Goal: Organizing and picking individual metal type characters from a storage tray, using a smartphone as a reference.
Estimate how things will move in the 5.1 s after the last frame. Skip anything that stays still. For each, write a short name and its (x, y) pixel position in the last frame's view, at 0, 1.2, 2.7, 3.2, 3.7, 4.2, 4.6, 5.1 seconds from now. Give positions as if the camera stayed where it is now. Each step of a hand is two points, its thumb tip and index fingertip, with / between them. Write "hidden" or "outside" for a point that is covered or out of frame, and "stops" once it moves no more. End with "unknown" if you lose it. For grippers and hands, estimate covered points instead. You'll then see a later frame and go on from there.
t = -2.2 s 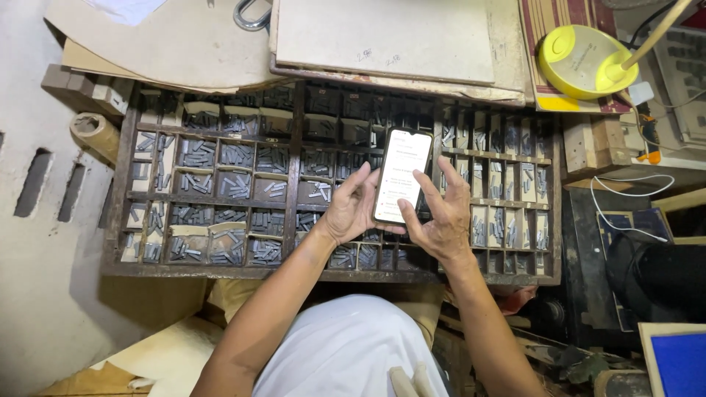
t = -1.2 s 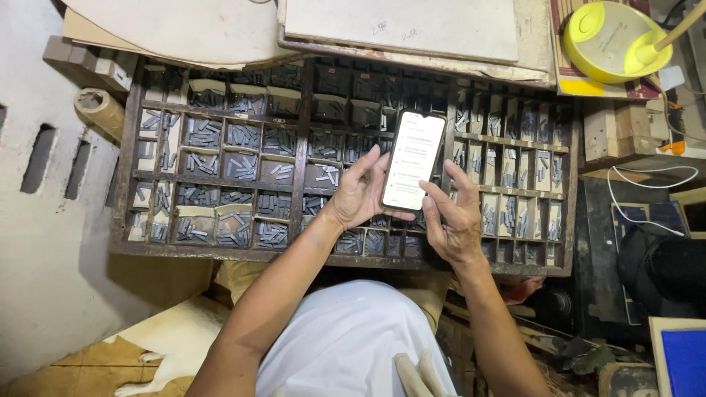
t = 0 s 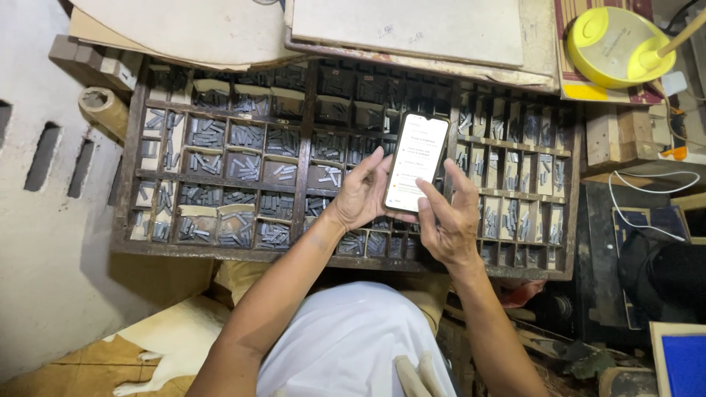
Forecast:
right hand: (427, 199)/(418, 183) (449, 202)/(446, 200) (440, 205)/(437, 194) (448, 176)/(439, 158) (422, 204)/(414, 191) (420, 216)/(415, 201) (434, 208)/(430, 192) (432, 207)/(427, 192)

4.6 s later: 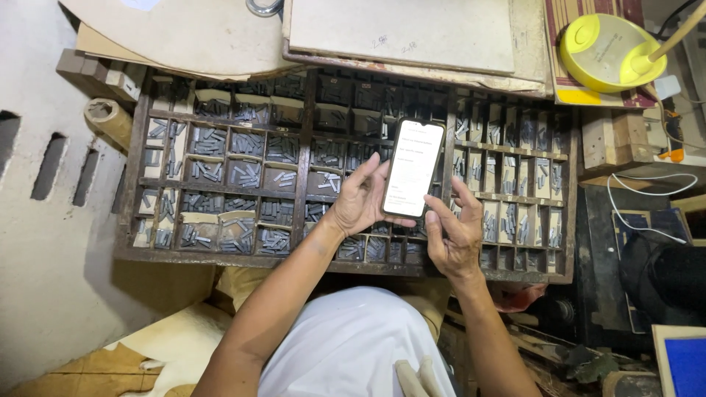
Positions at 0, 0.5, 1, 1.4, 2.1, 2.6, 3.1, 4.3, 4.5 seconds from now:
right hand: (433, 213)/(428, 197) (431, 211)/(426, 196) (430, 210)/(425, 195) (427, 210)/(420, 196) (425, 209)/(416, 198) (444, 186)/(435, 172) (434, 202)/(429, 186) (424, 196)/(420, 177) (427, 195)/(423, 176)

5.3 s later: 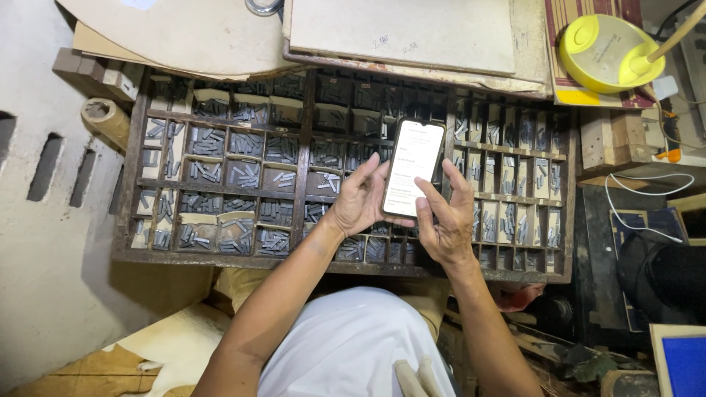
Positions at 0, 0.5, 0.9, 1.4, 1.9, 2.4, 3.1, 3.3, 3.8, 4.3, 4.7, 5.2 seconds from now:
right hand: (422, 199)/(418, 180) (423, 199)/(419, 180) (425, 199)/(421, 182) (432, 187)/(421, 177) (436, 191)/(430, 175) (432, 198)/(428, 183) (437, 207)/(433, 190) (432, 206)/(426, 190) (421, 207)/(415, 192) (422, 215)/(416, 201) (410, 224)/(409, 207) (427, 207)/(420, 192)

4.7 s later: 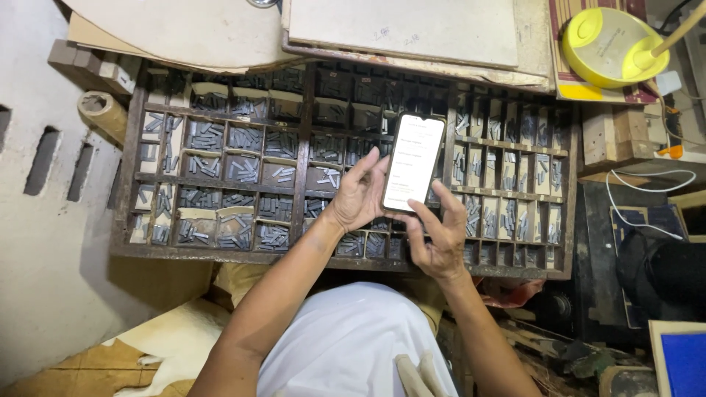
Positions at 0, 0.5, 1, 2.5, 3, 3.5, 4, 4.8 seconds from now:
right hand: (410, 219)/(409, 202) (427, 203)/(420, 187) (413, 223)/(410, 207) (428, 209)/(426, 190) (434, 203)/(429, 185) (441, 208)/(439, 189) (430, 210)/(428, 191) (412, 212)/(450, 180)

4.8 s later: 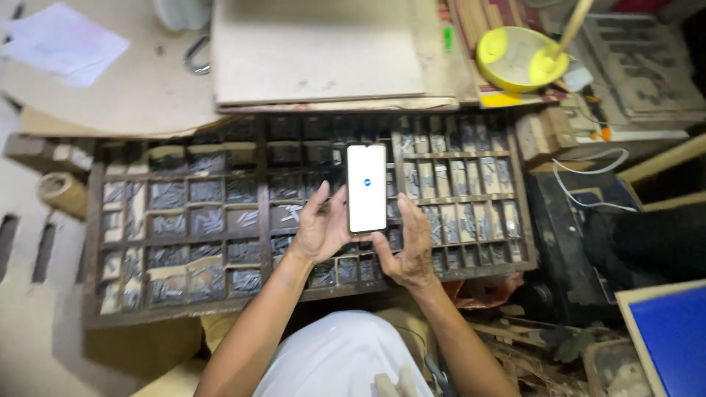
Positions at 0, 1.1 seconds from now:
black smartphone: (367, 189) (421, 201)
left hand: (326, 179)/(368, 179) (184, 264)/(164, 246)
right hand: (372, 234)/(399, 199) (441, 235)/(458, 212)

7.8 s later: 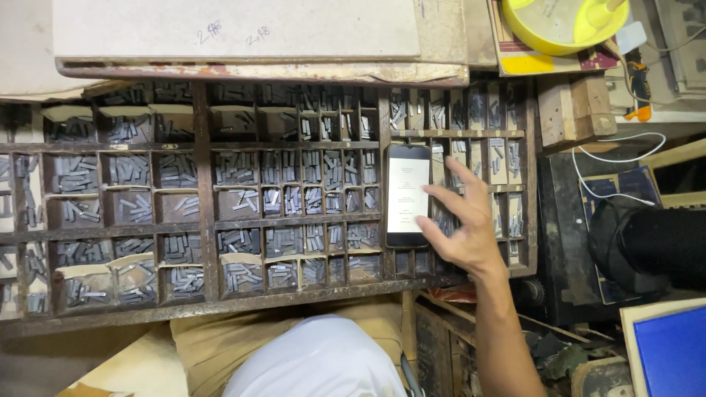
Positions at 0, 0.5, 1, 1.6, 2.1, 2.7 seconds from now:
right hand: (417, 217)/(421, 191) (386, 255)/(434, 216) (394, 247)/(442, 220) (287, 217)/(289, 190) (356, 213)/(348, 203) (336, 206)/(339, 199)

